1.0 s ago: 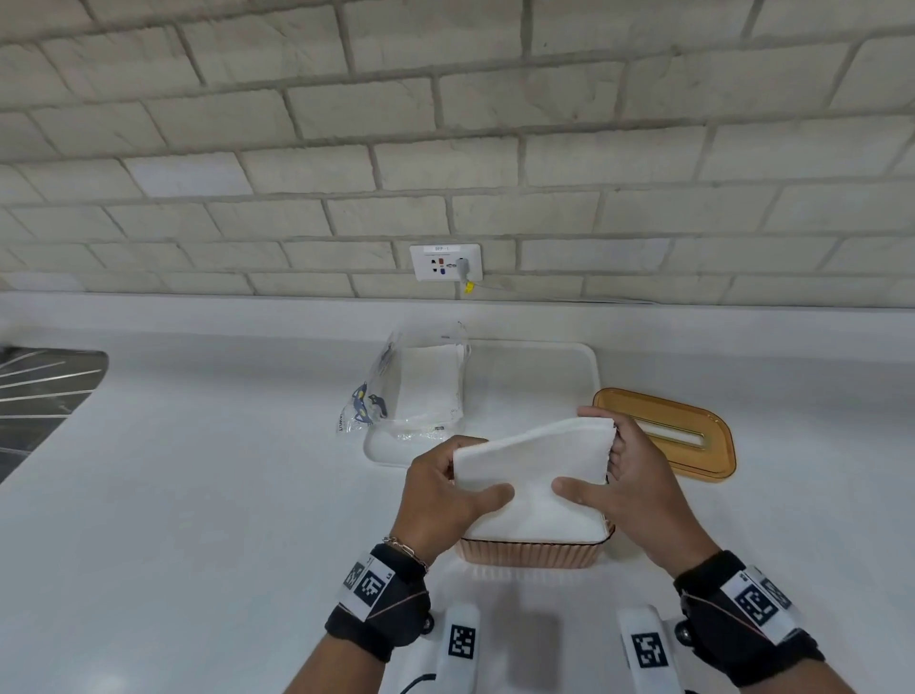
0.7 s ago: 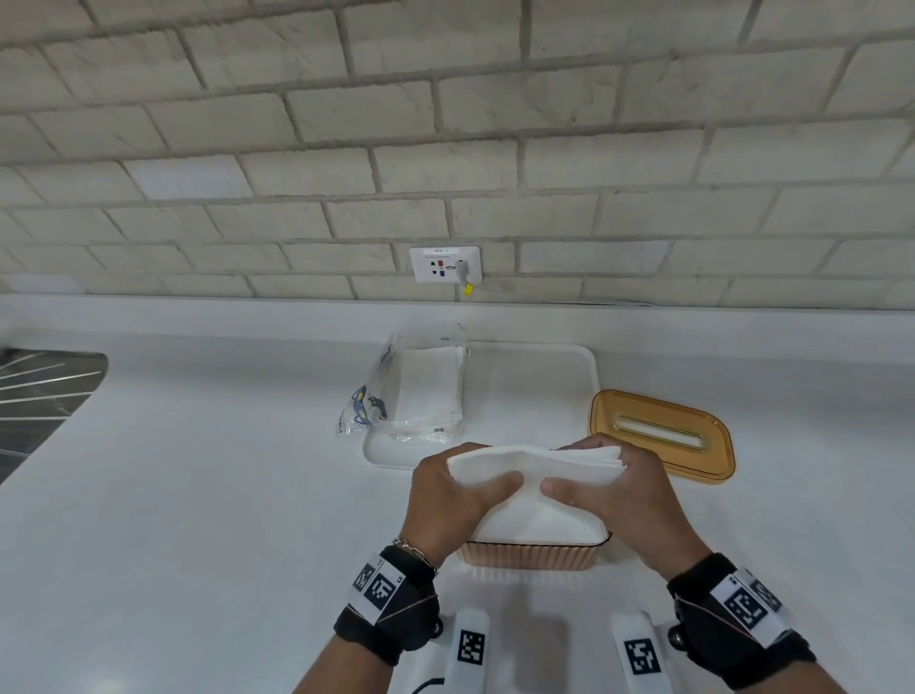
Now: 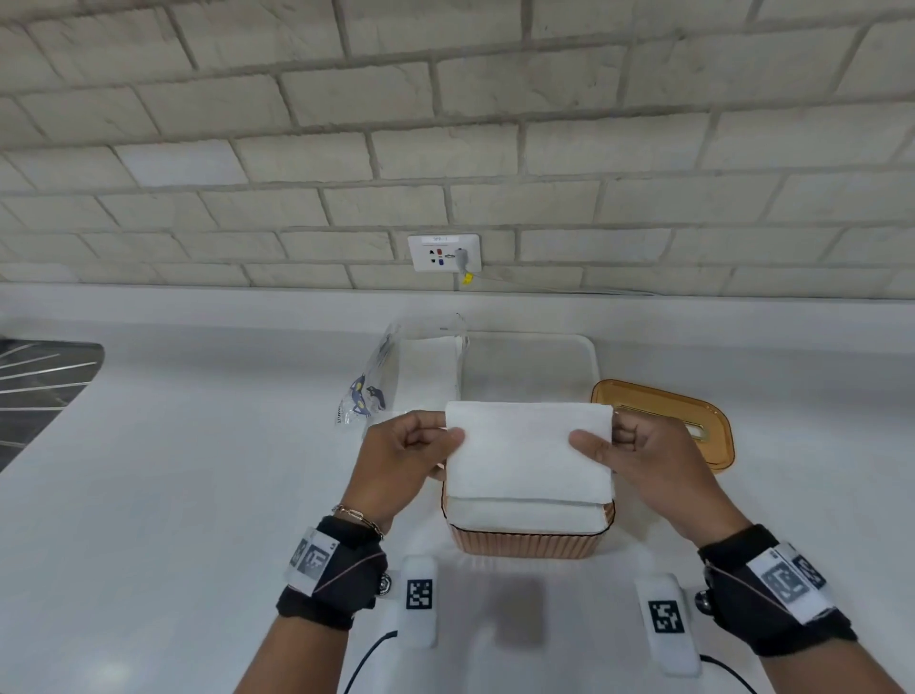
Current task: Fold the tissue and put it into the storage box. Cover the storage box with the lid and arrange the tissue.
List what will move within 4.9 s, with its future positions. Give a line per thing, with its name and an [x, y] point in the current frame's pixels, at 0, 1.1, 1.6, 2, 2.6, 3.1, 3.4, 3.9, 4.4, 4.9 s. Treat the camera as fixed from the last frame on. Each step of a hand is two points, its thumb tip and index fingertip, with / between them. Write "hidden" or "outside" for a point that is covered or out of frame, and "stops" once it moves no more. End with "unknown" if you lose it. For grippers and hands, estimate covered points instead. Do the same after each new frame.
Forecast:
white tissue stack: [528, 455] [527, 486] [527, 489] [529, 490] [522, 490] [526, 488] [526, 487] [527, 489] [541, 490] [536, 484]
left hand: [457, 436]/[454, 428] [496, 491]/[484, 437] [501, 510]/[524, 483] [495, 534]/[509, 477] [493, 505]/[493, 478] [495, 488]/[491, 467] [498, 467]/[494, 462] [487, 477]/[488, 475] [515, 479]/[531, 476] [559, 533]/[538, 477]
right hand: [576, 441]/[576, 433] [568, 494]/[567, 450] [539, 518]/[539, 483] [546, 549]/[529, 457] [544, 502]/[543, 489] [560, 486]/[560, 481] [560, 472]/[563, 475] [567, 479]/[556, 466] [569, 487]/[557, 474] [604, 469]/[596, 451]

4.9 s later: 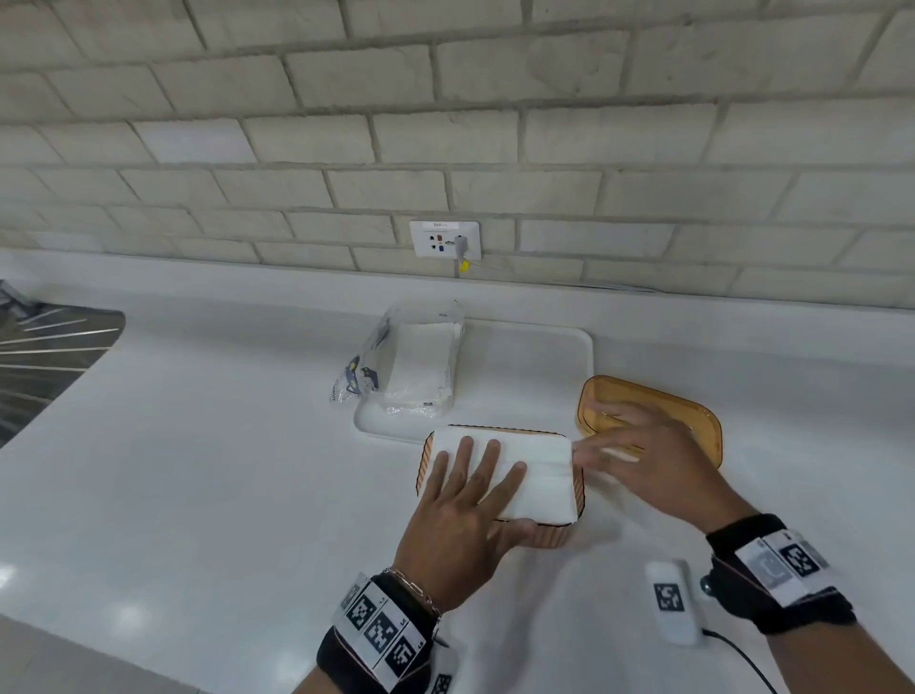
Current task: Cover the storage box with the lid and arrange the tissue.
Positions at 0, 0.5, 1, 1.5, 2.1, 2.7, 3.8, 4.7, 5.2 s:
white tissue stack: [510, 472] [512, 473] [497, 480] [494, 476] [489, 470] [489, 470] [487, 469] [495, 463] [493, 461]
orange slotted lid: [652, 422] [646, 421] [535, 454] [489, 462] [477, 469] [488, 473] [498, 474] stops
left hand: [526, 521]/[514, 465] [529, 530]/[514, 467] [531, 534]/[520, 467] [514, 538]/[499, 473] [427, 503]/[408, 457] [428, 485]/[416, 449] [492, 482]/[484, 467] [452, 451]/[458, 445] [433, 426]/[429, 405]
right hand: [576, 462]/[571, 444] [654, 481]/[646, 377] [543, 547]/[542, 401] [504, 534]/[495, 400] [500, 539]/[481, 413] [503, 530]/[492, 421] [520, 467]/[522, 473] [542, 458]/[535, 450] [564, 436]/[567, 418]

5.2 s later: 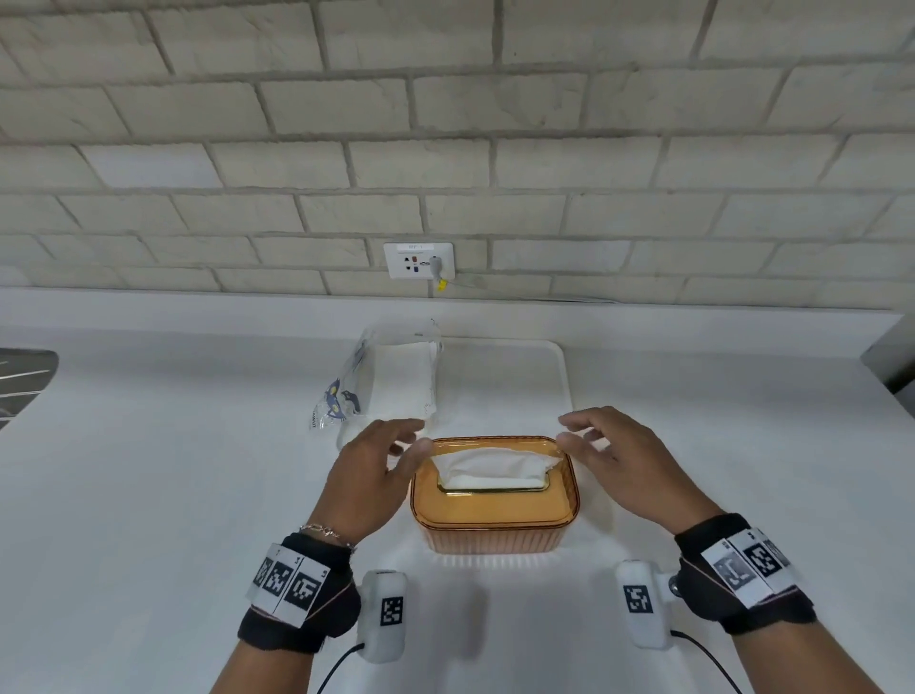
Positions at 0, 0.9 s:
white tissue stack: [493, 469] [650, 386]
orange slotted lid: [495, 484] [646, 399]
ribbed orange storage box: [495, 518] [634, 436]
left hand: [434, 440]/[423, 421] [609, 439]/[596, 388]
right hand: [561, 438]/[558, 421] [725, 410]/[703, 404]

